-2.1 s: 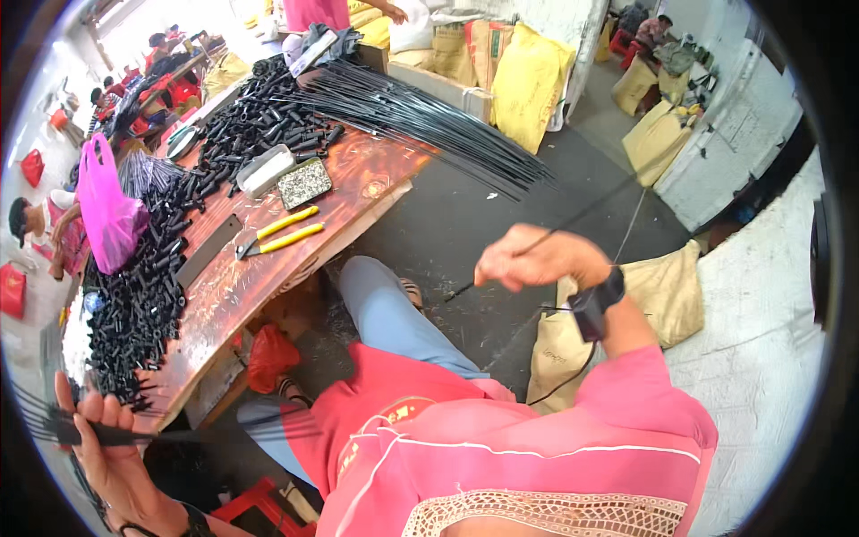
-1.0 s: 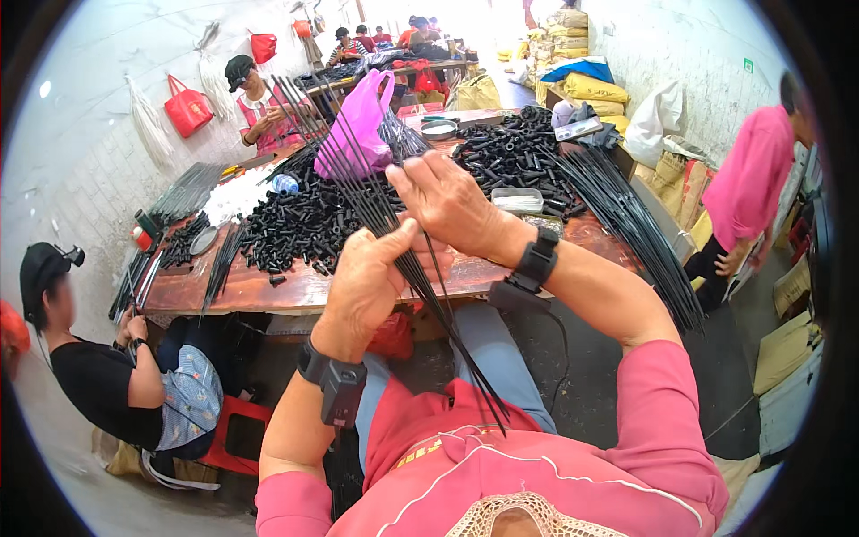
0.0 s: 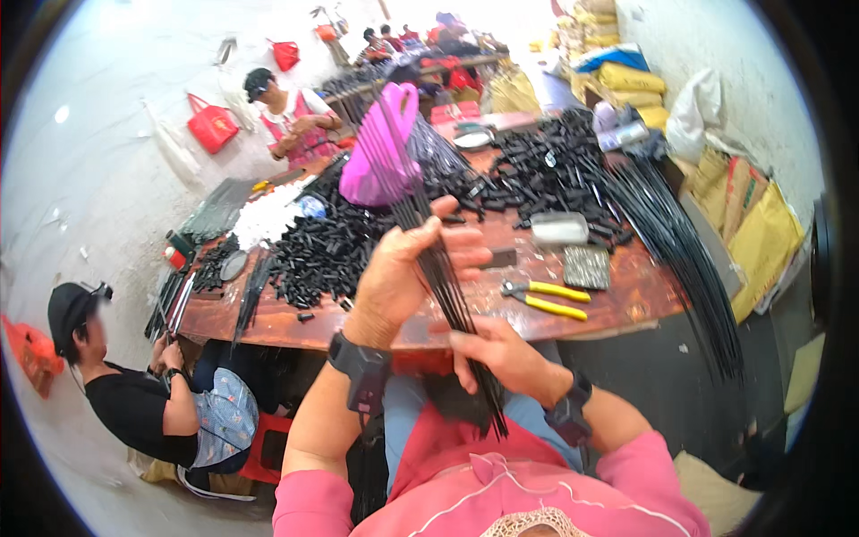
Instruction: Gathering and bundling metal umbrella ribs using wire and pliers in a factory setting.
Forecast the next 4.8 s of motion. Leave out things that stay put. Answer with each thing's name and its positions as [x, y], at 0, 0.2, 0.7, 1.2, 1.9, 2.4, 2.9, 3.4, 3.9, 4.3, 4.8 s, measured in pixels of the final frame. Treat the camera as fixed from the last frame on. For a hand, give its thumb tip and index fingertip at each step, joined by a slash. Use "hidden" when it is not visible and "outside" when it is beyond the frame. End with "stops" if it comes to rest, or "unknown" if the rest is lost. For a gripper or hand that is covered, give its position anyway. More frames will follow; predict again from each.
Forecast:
bundle of black umbrella ribs: [438, 268] [438, 258] [446, 281] [465, 262] [448, 332] [470, 334] [472, 325] [488, 305] stops
yellow-handled pliers: [544, 297] [544, 297] [544, 297] [544, 297] [544, 297] [544, 297] [544, 297] [534, 293] [560, 307] stops
left hand: [430, 219]/[452, 203] [441, 236]/[463, 219] [461, 287]/[483, 251] [478, 236]/[495, 213] [472, 364]/[480, 348] [456, 278]/[456, 249] [477, 257]/[489, 246] [476, 248]/[490, 247] [476, 263]/[491, 257] [466, 267]/[480, 263] [472, 258]/[486, 253]
right hand: [454, 339]/[433, 333] [457, 334]/[440, 316] [460, 373]/[438, 355] [469, 322]/[469, 327] [470, 386]/[466, 385] [474, 382]/[468, 376] [474, 391]/[468, 386] [538, 310]/[546, 303] [543, 299]/[562, 294] [560, 229]/[559, 228] [563, 217]/[561, 220]

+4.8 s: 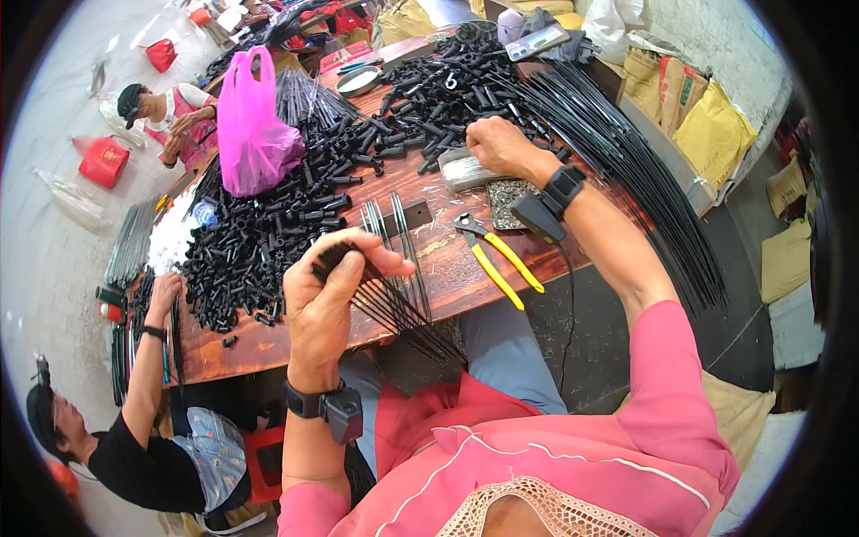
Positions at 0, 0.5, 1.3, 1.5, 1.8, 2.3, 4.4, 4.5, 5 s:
thin silver wire: hidden [386, 221] [367, 225] [366, 225] [365, 226] [373, 227] [353, 241] [355, 242] [370, 260]
left hand: [356, 255]/[375, 239] [358, 233]/[379, 222] [364, 240]/[384, 222] [364, 239]/[383, 221] [374, 241]/[394, 228] [392, 244]/[410, 225] [375, 238]/[390, 239] [379, 239]/[391, 242] [361, 245]/[355, 207]
right hand: [480, 147]/[479, 150] [439, 218]/[402, 211] [441, 218]/[386, 217] [438, 216]/[382, 213] [438, 207]/[377, 214] [432, 206]/[388, 214] [438, 259]/[432, 216] [434, 317]/[436, 272] [388, 330]/[389, 317]

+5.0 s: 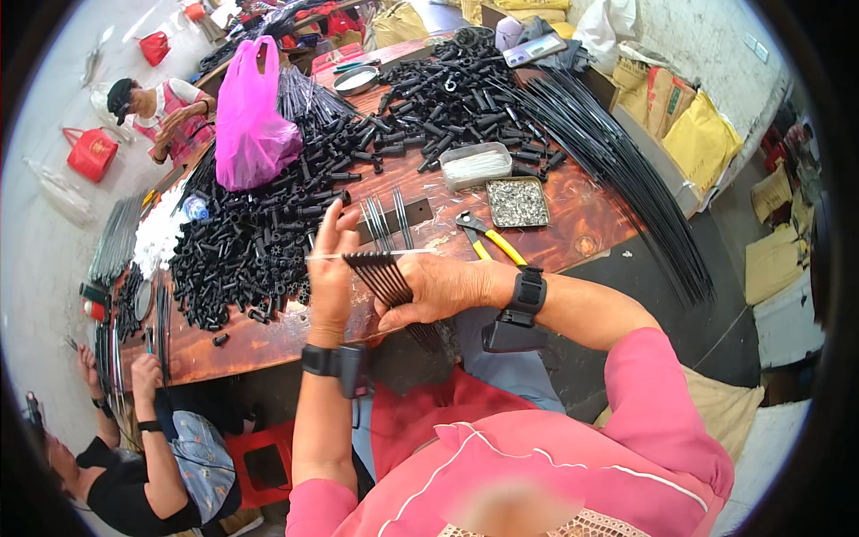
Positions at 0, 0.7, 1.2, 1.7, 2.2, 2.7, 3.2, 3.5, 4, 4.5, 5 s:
bundle of black umbrella ribs: [399, 295] [411, 360] [405, 343] [406, 330] [408, 336] [410, 342] [412, 348] hidden hidden hidden hidden
thin silver wire: [370, 255] [409, 484] [366, 387] [361, 339] [361, 369] [362, 402] [363, 437] hidden hidden hidden hidden
thin silver wire: hidden hidden hidden hidden [451, 153] [396, 196] [390, 198] [393, 194] [387, 197] [407, 168] hidden
left hand: [362, 239]/[353, 202] [423, 264]/[402, 225] [429, 268]/[404, 225] [429, 272]/[404, 228] unknown
right hand: [390, 326]/[390, 313] [417, 390]/[412, 374] [486, 157]/[478, 155] [484, 160]/[483, 160] [462, 155]/[460, 154] [418, 199]/[402, 193] [419, 195]/[400, 189] [415, 182]/[396, 180] [410, 187]/[395, 187] [422, 168]/[414, 163] [487, 154]/[482, 153]

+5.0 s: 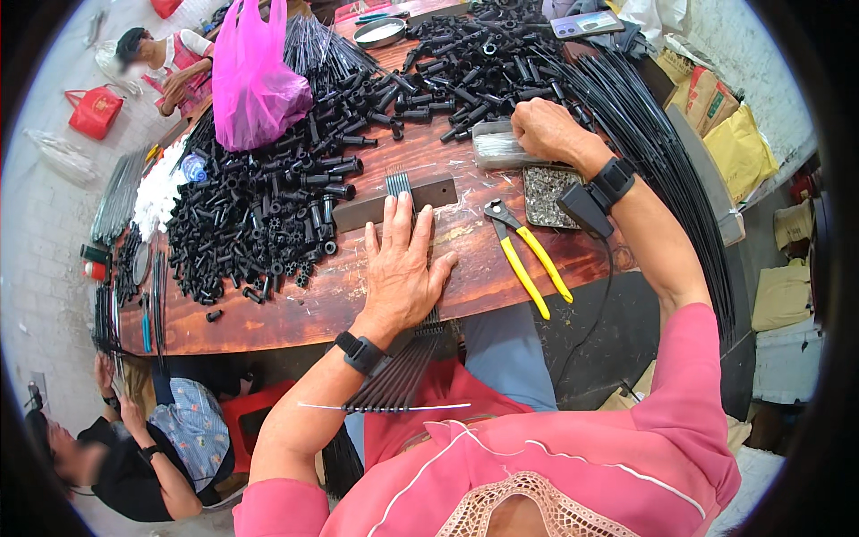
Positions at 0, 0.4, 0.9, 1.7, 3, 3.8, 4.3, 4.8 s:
bundle of black umbrella ribs: hidden [403, 361] [401, 359] hidden [417, 350] stops
thin silver wire: hidden [360, 414] [356, 412] hidden [380, 431] [376, 432] [373, 436] [370, 441]
thin silver wire: hidden hidden [486, 126] [413, 165] [407, 168] stops
right hand: [528, 134]/[523, 132] [518, 140]/[518, 140] [508, 130]/[506, 129] [462, 180]/[422, 159] [453, 161]/[415, 156] [451, 154]/[410, 155] [447, 156]/[410, 158] [442, 155]/[406, 157]

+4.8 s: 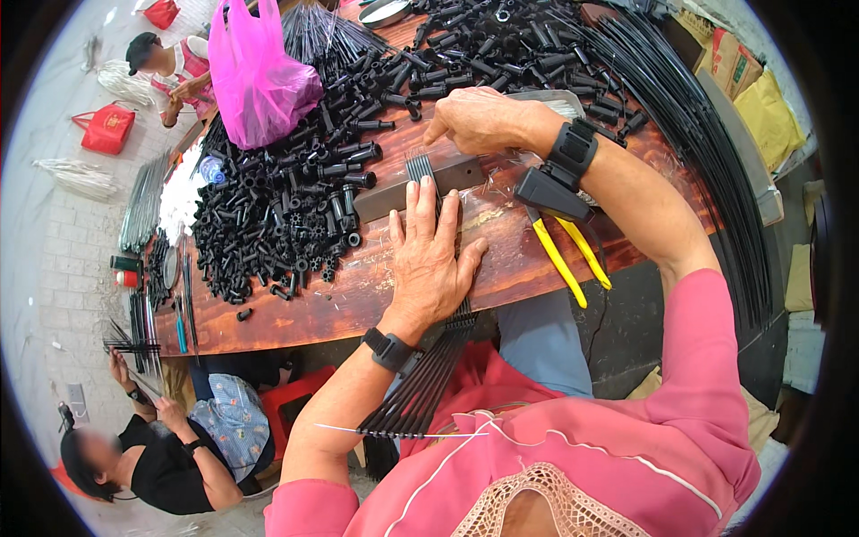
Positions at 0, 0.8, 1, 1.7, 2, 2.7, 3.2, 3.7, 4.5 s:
bundle of black umbrella ribs: [451, 341] [448, 344] [447, 345] [448, 342] [445, 340] [411, 362] [347, 396] [358, 377] [434, 396]
thin silver wire: [401, 435] [396, 435] [395, 434] [410, 406] [419, 355] [419, 402] [420, 439] [427, 365] hidden
thin silver wire: [421, 152] [419, 152] [417, 154] [417, 159] [416, 161] [448, 443] [418, 432] [412, 357] hidden
left hand: [478, 244]/[453, 194] [477, 244]/[453, 195] [476, 244]/[452, 195] [477, 242]/[453, 193] [480, 237]/[456, 188] [313, 283]/[467, 293] [323, 364]/[338, 349] [289, 373]/[295, 359] [357, 408]/[375, 398]
right hand: [463, 133]/[426, 137] [456, 134]/[424, 138] [452, 134]/[424, 138] [453, 143]/[424, 129] [468, 373]/[428, 338] [136, 401]/[236, 325] [325, 293]/[349, 288] [365, 423]/[351, 369] [395, 373]/[384, 344]

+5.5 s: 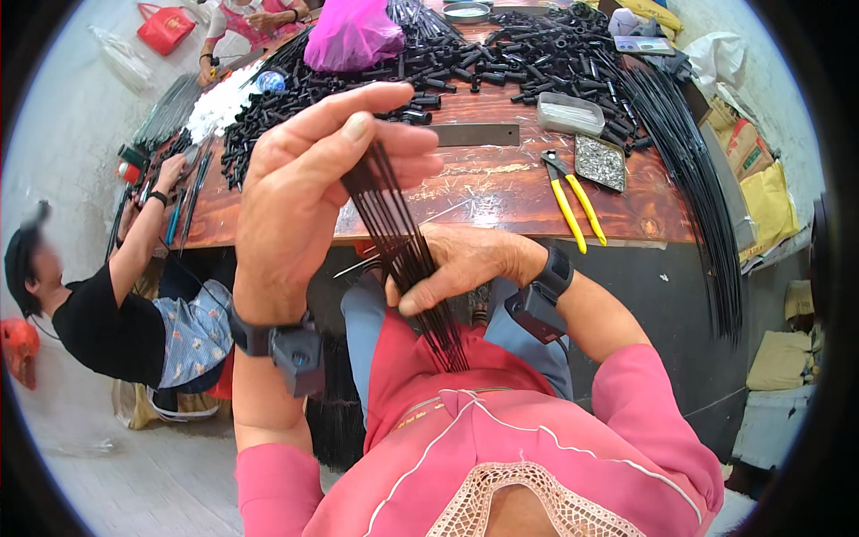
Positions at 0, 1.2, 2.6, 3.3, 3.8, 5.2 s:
bundle of black umbrella ribs: [403, 248] [459, 364] [457, 361] [464, 364] [467, 364] [460, 362]
thin silver wire: [403, 238] [437, 233] [427, 236] [433, 235] stops
left hand: [361, 110]/[398, 91] [417, 245]/[432, 221] [405, 232]/[436, 226] [409, 234]/[439, 224] [420, 234]/[456, 225] [449, 255]/[465, 246]
right hand: [408, 313]/[399, 298] [422, 306]/[424, 305] [438, 280]/[446, 286] [434, 284]/[439, 286] [435, 286]/[442, 296] [492, 211]/[504, 222]

